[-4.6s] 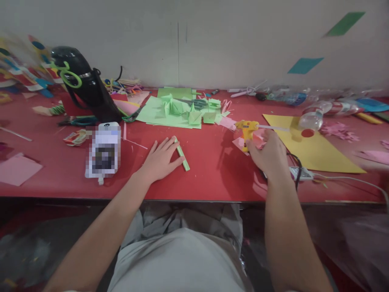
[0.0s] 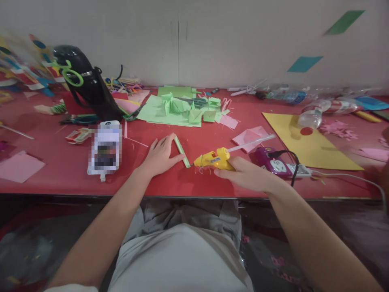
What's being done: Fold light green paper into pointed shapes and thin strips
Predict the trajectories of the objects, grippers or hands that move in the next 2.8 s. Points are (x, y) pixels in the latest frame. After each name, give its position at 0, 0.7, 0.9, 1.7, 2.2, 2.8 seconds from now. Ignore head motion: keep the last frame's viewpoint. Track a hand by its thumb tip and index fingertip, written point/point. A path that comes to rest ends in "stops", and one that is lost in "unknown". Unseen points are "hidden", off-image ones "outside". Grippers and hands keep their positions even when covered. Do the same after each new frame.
yellow hot glue gun: (216, 160) (238, 139) stops
right hand: (214, 170)/(219, 171) (242, 154)/(251, 151) (207, 170)/(207, 170) (191, 163)/(189, 165) stops

